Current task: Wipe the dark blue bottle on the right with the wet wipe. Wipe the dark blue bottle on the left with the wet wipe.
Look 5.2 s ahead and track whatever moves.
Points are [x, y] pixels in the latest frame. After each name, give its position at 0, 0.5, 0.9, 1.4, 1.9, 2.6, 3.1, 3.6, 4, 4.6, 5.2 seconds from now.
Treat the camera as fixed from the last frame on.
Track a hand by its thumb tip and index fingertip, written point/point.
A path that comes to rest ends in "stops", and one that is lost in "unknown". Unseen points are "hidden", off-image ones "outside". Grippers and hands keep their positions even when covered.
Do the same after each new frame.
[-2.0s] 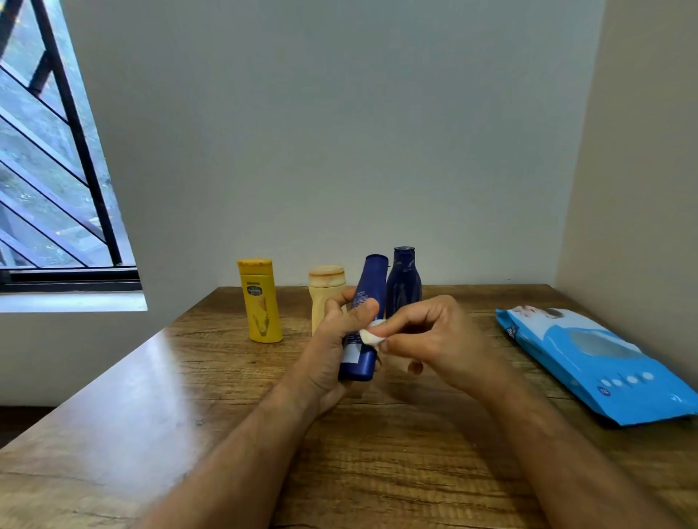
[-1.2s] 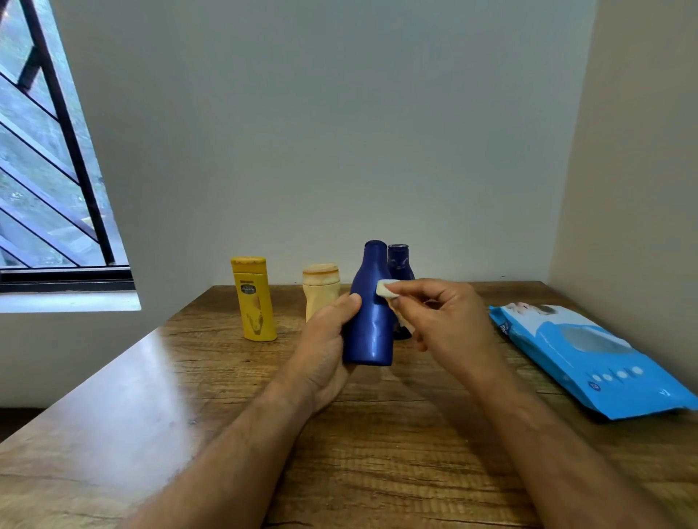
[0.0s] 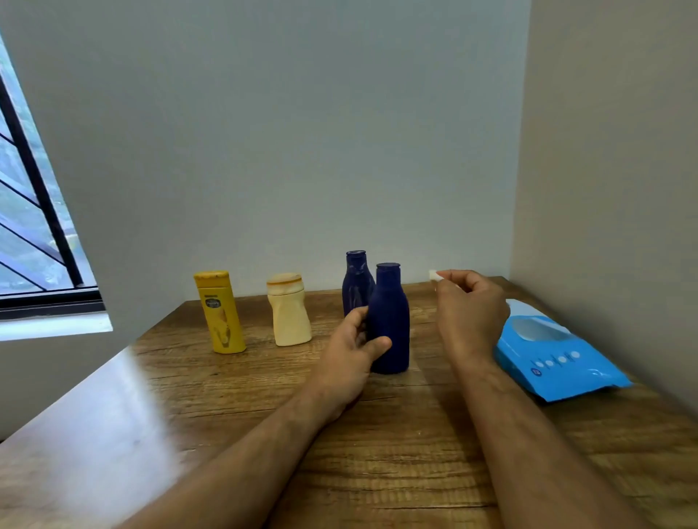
dark blue bottle: [388, 320] [429, 301] [438, 295] [410, 290] stops
dark blue bottle: [357, 291] [357, 291] [357, 291] [357, 291] [357, 291] [359, 306] [335, 311] [344, 317] [339, 311] [345, 318] [345, 321]
white wet wipe: [435, 276] [450, 292] [449, 294] [419, 297] [389, 294] [391, 292] [385, 293] [383, 277] [372, 287] [359, 285] [373, 286]
left hand: [385, 342]/[381, 308] [421, 319]/[414, 296] [426, 313]/[418, 292] [410, 333]/[413, 326] [383, 311]/[328, 289] [393, 316]/[364, 296] [373, 326]/[344, 292] [361, 338]/[356, 296] [365, 328]/[352, 286] [332, 295]/[355, 294] [336, 293]/[355, 296]
right hand: [443, 277]/[437, 271] [449, 294]/[452, 284] [441, 300]/[456, 291] [419, 301]/[425, 306] [391, 307]/[392, 299] [386, 295]/[394, 275] [397, 278]/[393, 267] [380, 273]/[388, 274] [370, 294]/[372, 283] [362, 295]/[358, 274] [369, 292]/[369, 289]

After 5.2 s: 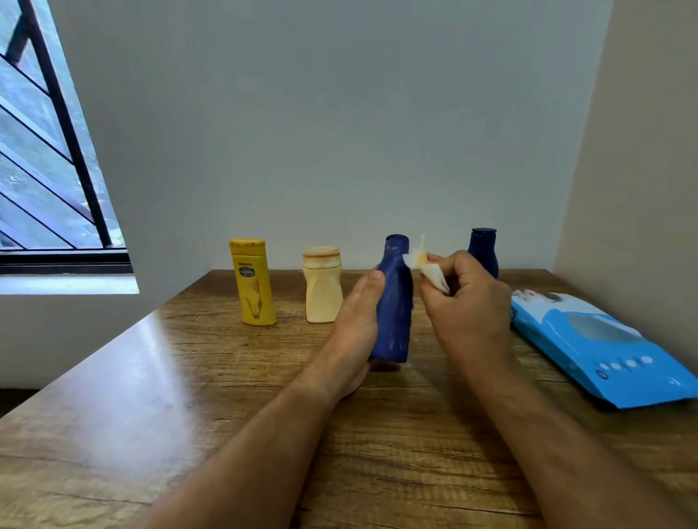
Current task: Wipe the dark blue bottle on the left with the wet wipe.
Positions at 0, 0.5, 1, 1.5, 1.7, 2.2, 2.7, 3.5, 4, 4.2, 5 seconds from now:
dark blue bottle: [393, 300] [377, 287] [384, 298] [363, 283] [361, 280] [358, 284] [364, 287] [342, 272] [339, 266] [357, 270] [387, 291]
white wet wipe: [426, 265] [399, 284] [393, 277] [377, 294] [371, 293] [370, 310] [372, 299] [367, 304] [369, 306] [370, 290] [392, 268]
left hand: [381, 270]/[399, 275] [367, 262]/[377, 255] [373, 270]/[393, 267] [347, 259]/[377, 263] [343, 256]/[366, 254] [341, 257]/[359, 254] [344, 260]/[369, 266] [324, 249]/[344, 244] [323, 243]/[330, 232] [336, 248]/[355, 231] [370, 261]/[390, 244]
right hand: [421, 271]/[421, 268] [399, 284]/[394, 281] [399, 284]/[389, 262] [382, 299]/[369, 286] [380, 300]/[367, 280] [376, 325]/[359, 307] [374, 307]/[360, 291] [373, 311]/[357, 294] [373, 319]/[359, 298] [380, 300]/[365, 278] [402, 280]/[394, 250]

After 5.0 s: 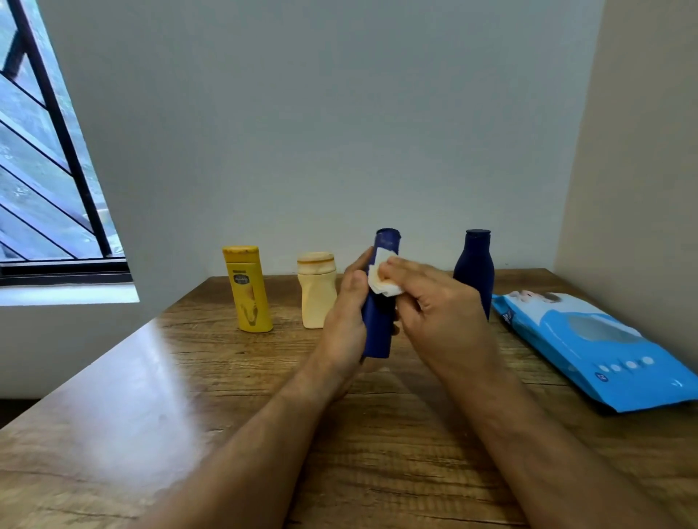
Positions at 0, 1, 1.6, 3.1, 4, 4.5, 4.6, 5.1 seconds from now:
dark blue bottle: [381, 297] [366, 286] [357, 288] [396, 287] [374, 294] [377, 304] [387, 308] [369, 292]
white wet wipe: [384, 274] [368, 314] [383, 307] [431, 260] [402, 273] [378, 289] [398, 270] [376, 301]
left hand: [362, 267]/[382, 249] [343, 261]/[368, 262] [337, 267]/[352, 260] [389, 311]/[387, 262] [392, 299]/[377, 269] [364, 292]/[390, 293] [373, 296]/[402, 289] [351, 283]/[376, 283]
right hand: [394, 285]/[385, 255] [370, 325]/[356, 304] [374, 310]/[368, 303] [426, 273]/[427, 244] [407, 281]/[396, 251] [377, 299]/[369, 282] [401, 278]/[393, 256] [380, 312]/[365, 292]

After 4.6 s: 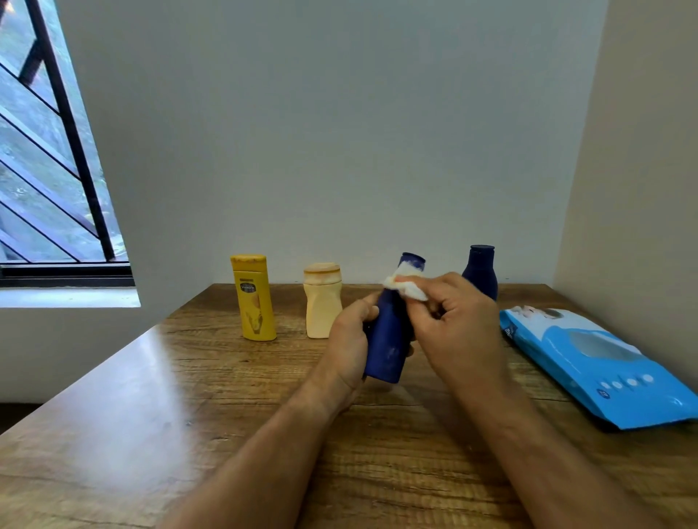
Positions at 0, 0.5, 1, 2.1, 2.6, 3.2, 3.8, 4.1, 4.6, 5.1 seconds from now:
dark blue bottle: [394, 320] [376, 304] [375, 302] [367, 292] [395, 304] [381, 306] [388, 310] [392, 306] [395, 319] [386, 312]
white wet wipe: [406, 282] [383, 312] [379, 339] [383, 337] [406, 292] [392, 307] [397, 295] [427, 270] [418, 277] [411, 289]
left hand: [380, 308]/[408, 301] [359, 294]/[383, 294] [357, 290]/[375, 275] [353, 269]/[361, 260] [404, 329]/[390, 271] [373, 290]/[402, 300] [391, 295]/[412, 300] [404, 304]/[406, 297] [387, 301]/[392, 286] [400, 308]/[388, 283]
right hand: [409, 291]/[401, 268] [387, 324]/[372, 304] [374, 345]/[364, 332] [376, 346]/[368, 340] [406, 302]/[396, 283] [396, 317]/[383, 299] [398, 306]/[386, 285] [421, 281]/[420, 250] [424, 286]/[414, 264] [410, 297]/[402, 282]

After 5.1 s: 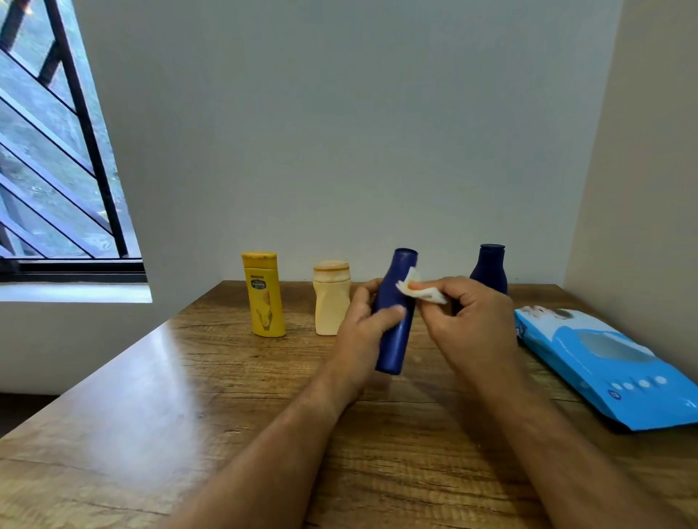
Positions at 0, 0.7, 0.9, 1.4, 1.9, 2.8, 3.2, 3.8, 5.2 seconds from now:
dark blue bottle: [395, 310] [408, 306] [403, 312] [399, 315] [388, 314] [392, 305] [416, 304] [395, 325] [398, 308]
white wet wipe: [420, 287] [442, 281] [420, 278] [414, 285] [404, 287] [420, 316] [444, 289] [417, 304] [433, 278]
left hand: [409, 306]/[397, 282] [431, 329]/[405, 270] [424, 329]/[400, 267] [438, 344]/[392, 275] [391, 320]/[408, 292] [389, 297]/[393, 279] [380, 330]/[411, 291] [417, 340]/[422, 302] [421, 326]/[420, 296]
right hand: [419, 295]/[412, 280] [439, 283]/[440, 273] [424, 292]/[419, 271] [429, 294]/[415, 277] [410, 299]/[405, 275] [411, 319]/[409, 317] [432, 297]/[428, 283] [413, 310]/[400, 298] [435, 278]/[427, 262]

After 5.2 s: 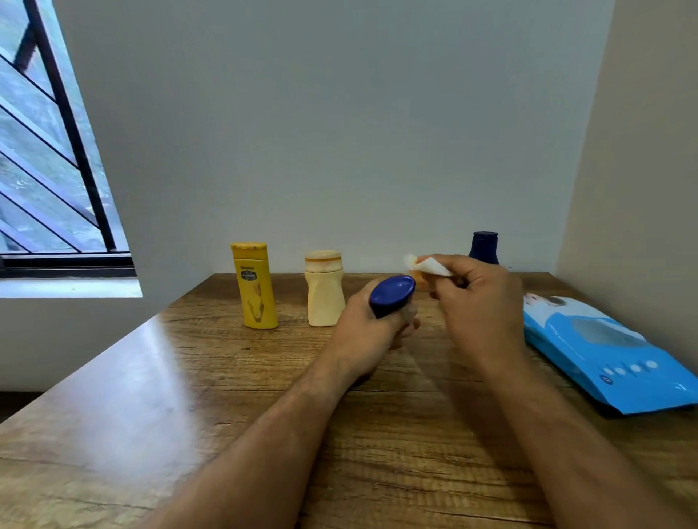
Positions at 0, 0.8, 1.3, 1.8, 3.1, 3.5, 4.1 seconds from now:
dark blue bottle: [392, 297] [386, 305] [374, 298] [372, 299] [375, 293] [397, 313] [392, 321]
white wet wipe: [426, 265] [420, 278] [441, 255] [415, 268] [438, 253] [421, 265] [392, 296]
left hand: [414, 314]/[414, 284] [402, 342]/[397, 275] [380, 326]/[385, 279] [377, 328]/[384, 283] [389, 324]/[378, 274] [438, 323]/[406, 276] [397, 342]/[406, 279]
right hand: [429, 266]/[420, 249] [414, 279]/[407, 266] [436, 264]/[439, 232] [418, 270]/[410, 251] [437, 253]/[433, 238] [419, 270]/[414, 252] [396, 305]/[384, 284]

